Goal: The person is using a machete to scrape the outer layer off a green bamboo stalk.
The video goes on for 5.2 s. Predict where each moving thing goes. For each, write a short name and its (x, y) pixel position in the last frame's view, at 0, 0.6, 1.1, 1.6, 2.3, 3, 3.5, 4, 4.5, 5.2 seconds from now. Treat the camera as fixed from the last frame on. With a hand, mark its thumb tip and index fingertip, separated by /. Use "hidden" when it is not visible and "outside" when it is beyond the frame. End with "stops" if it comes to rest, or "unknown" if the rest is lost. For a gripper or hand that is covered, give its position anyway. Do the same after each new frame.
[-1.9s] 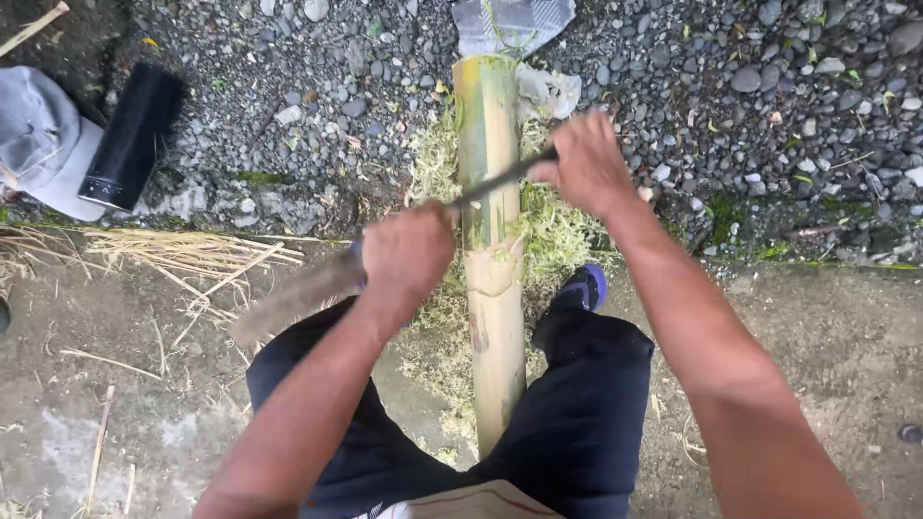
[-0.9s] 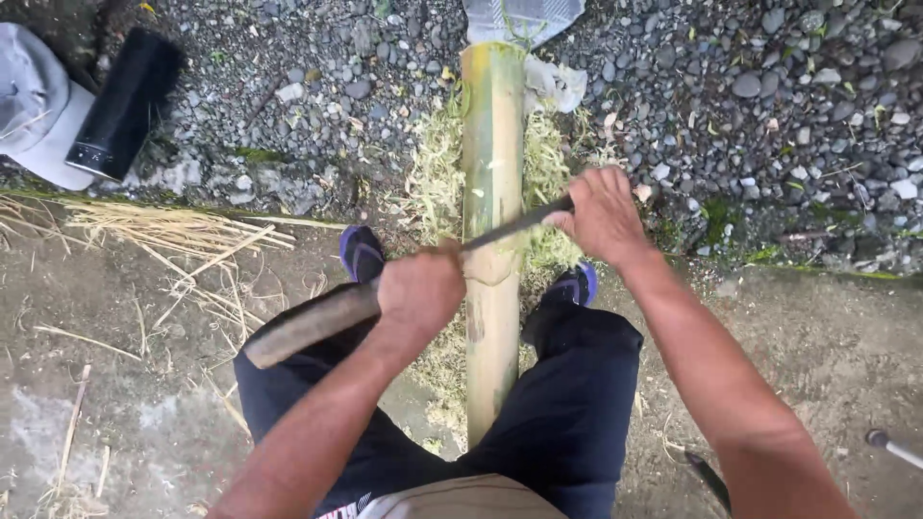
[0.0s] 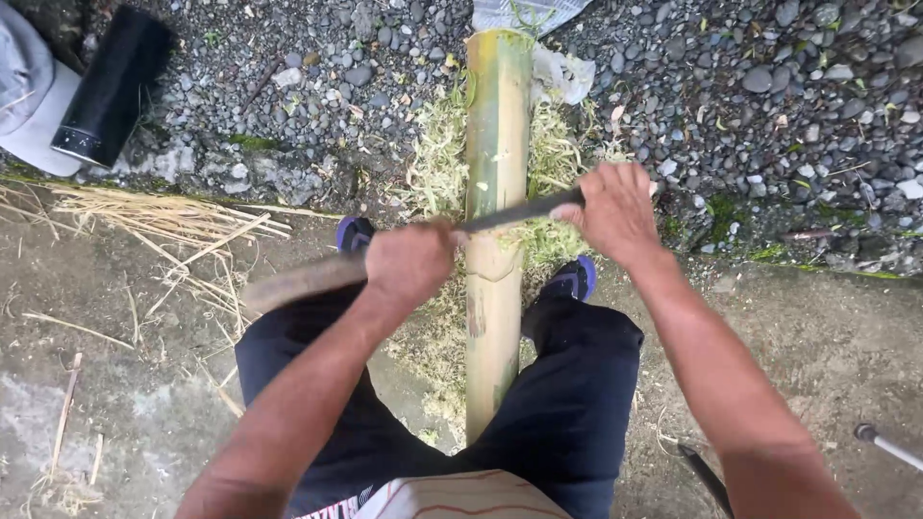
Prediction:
machete with wooden handle: (453, 231) (449, 199) (456, 241) (445, 172) (445, 179) (453, 195) (449, 167) (455, 144) (451, 63) (440, 76)
left hand: (458, 220)/(438, 229) (446, 197)/(425, 207) (450, 239)/(437, 242) (455, 187)/(433, 193) (448, 198)/(429, 205) (459, 215)/(440, 228) (462, 165)/(433, 180) (466, 139)/(438, 152) (462, 69)/(432, 80) (451, 82)/(418, 95)
right hand: (548, 204)/(582, 181) (545, 184)/(580, 164) (551, 221)/(579, 205) (551, 181)/(585, 162) (545, 179)/(579, 159) (553, 182)/(575, 164) (555, 164)/(589, 142) (557, 136)/(596, 125) (557, 61)/(593, 38) (544, 73)/(584, 57)

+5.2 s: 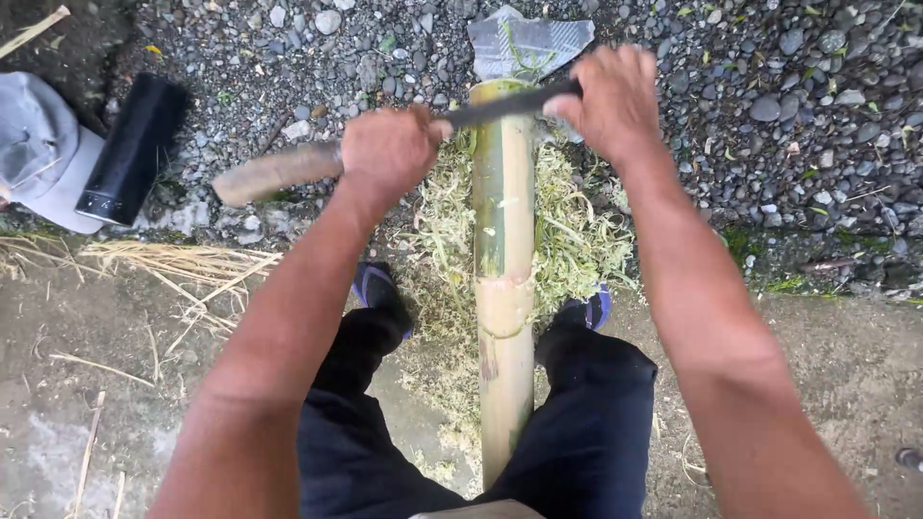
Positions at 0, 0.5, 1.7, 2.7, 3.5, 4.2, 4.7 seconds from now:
machete with wooden handle: (438, 123) (451, 103) (471, 350) (323, 246) (455, 271) (436, 273) (431, 288)
green bamboo stalk: (505, 280) (505, 280) (505, 280) (517, 297) (504, 314) (496, 300) (509, 318)
left hand: (449, 128)/(418, 141) (462, 117)/(434, 126) (466, 356)/(443, 354) (325, 282)/(346, 303) (453, 271)/(438, 278) (442, 288)/(419, 294) (442, 281)/(417, 283)
right hand: (540, 116)/(579, 98) (554, 109)/(590, 88) (581, 318)/(601, 284) (475, 129)/(519, 65) (508, 370)/(556, 342) (483, 362)/(518, 342) (543, 249)/(561, 219)

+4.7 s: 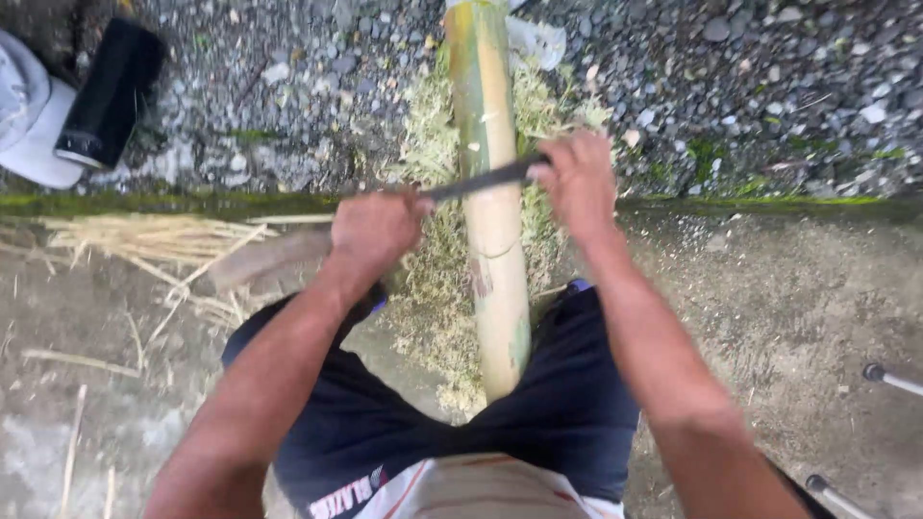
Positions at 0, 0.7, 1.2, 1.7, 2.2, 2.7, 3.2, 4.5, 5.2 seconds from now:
machete with wooden handle: (421, 199) (426, 192) (422, 188) (416, 204) (404, 287) (397, 235) (404, 138) (365, 189) (347, 192)
green bamboo stalk: (492, 202) (492, 202) (492, 202) (492, 202) (492, 202) (492, 202) (492, 202) (485, 205) (449, 206)
left hand: (431, 185)/(406, 196) (427, 202)/(407, 208) (426, 195)/(402, 209) (427, 208)/(397, 219) (412, 298)/(407, 272) (400, 257)/(405, 225) (401, 166)/(405, 136) (374, 248)/(389, 228) (367, 245)/(381, 223)
right hand: (529, 151)/(545, 121) (520, 174)/(538, 139) (516, 165)/(525, 134) (513, 179)/(511, 157) (533, 249)/(536, 232) (521, 226)/(527, 206) (540, 118)/(552, 104) (451, 47)/outside (437, 49)/(462, 26)

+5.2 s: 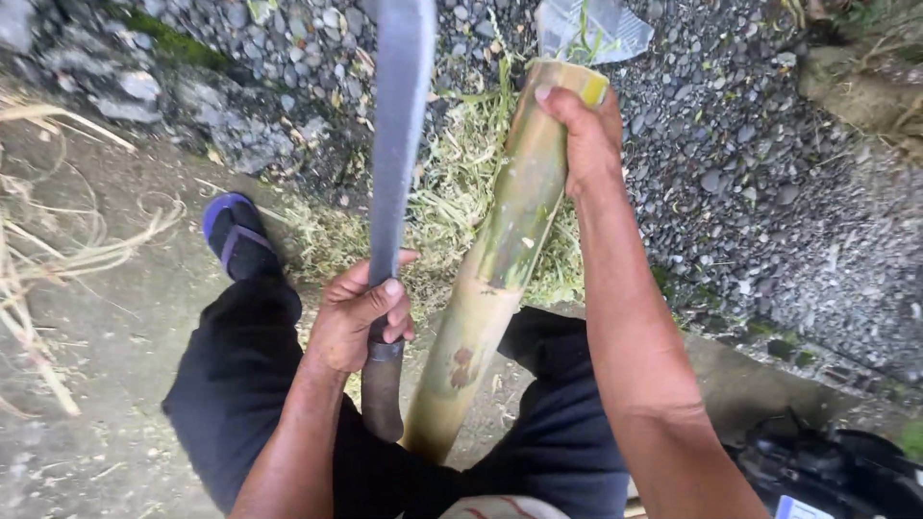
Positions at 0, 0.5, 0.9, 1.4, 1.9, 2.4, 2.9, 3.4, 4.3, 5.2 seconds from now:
machete with wooden handle: (387, 209) (361, 236) (349, 307) (217, 361) (246, 289) (503, 130) (505, 28) (498, 20) (494, 65) outside
green bamboo stalk: (499, 268) (496, 298) (514, 298) (498, 272) (496, 266) (496, 227) stops
left hand: (399, 286)/(414, 257) (376, 303)/(393, 278) (363, 368)/(389, 340) (247, 393)/(309, 371) (292, 356)/(357, 339) (507, 136)/(457, 148) (525, 27)/(474, 27) (523, 28)/(475, 19) (502, 83)/(435, 79) (576, 11)/(501, 15)
right hand: (545, 95)/(566, 74) (538, 164)/(597, 131) (466, 332)/(513, 283) (464, 312)/(511, 271) (490, 309)/(517, 277) (627, 124)/(661, 69) (633, 55)/(669, 29) (623, 60)/(658, 35) unknown

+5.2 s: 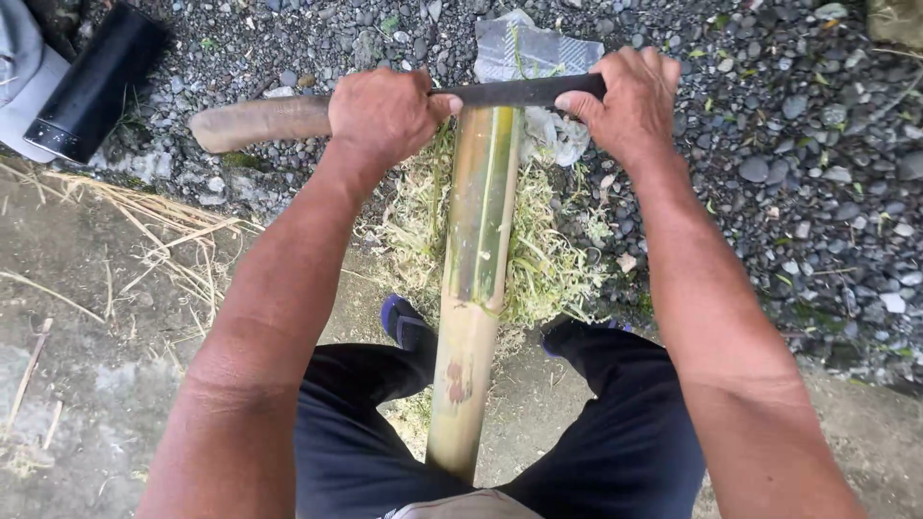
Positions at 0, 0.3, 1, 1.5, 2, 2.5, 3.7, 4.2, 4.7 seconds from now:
machete with wooden handle: (440, 99) (451, 83) (433, 292) (427, 111) (421, 298) (432, 153) (436, 145) (423, 137) (405, 281)
left hand: (462, 105)/(416, 120) (474, 81)/(437, 86) (446, 295)/(411, 300) (448, 116)/(410, 123) (437, 301)/(395, 314) (458, 162)/(415, 175) (452, 155)/(411, 170) (440, 147)/(400, 158) (422, 277)/(384, 286)
right hand: (559, 113)/(594, 96) (566, 96)/(598, 77) (532, 291)/(562, 268) (540, 123)/(577, 100) (531, 299)/(565, 279) (539, 163)/(575, 147) (545, 158)/(589, 137) (540, 148)/(579, 125) (518, 262)/(551, 240)

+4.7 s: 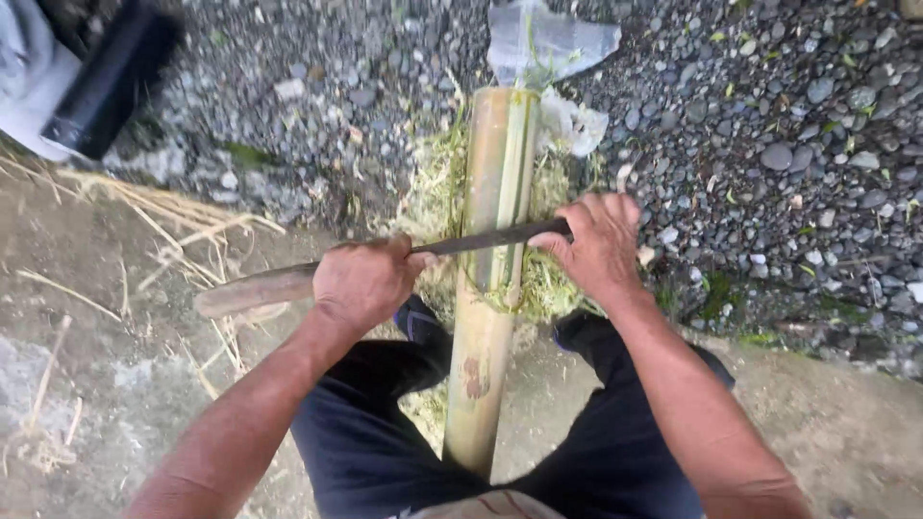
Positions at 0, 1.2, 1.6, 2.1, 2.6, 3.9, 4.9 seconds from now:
machete with wooden handle: (420, 252) (429, 124) (427, 291) (448, 74) (434, 191) (435, 127) (435, 132)
left hand: (435, 246)/(399, 257) (439, 136)/(405, 149) (435, 294)/(402, 298) (467, 78)/(432, 92) (451, 189)/(413, 214) (450, 145)/(418, 158) (446, 144)/(410, 158)
right hand: (532, 233)/(567, 212) (545, 123)/(586, 98) (531, 283)/(569, 261) (566, 83)/(598, 69) (543, 185)/(572, 170) (539, 136)/(570, 124) (548, 139)/(587, 128)

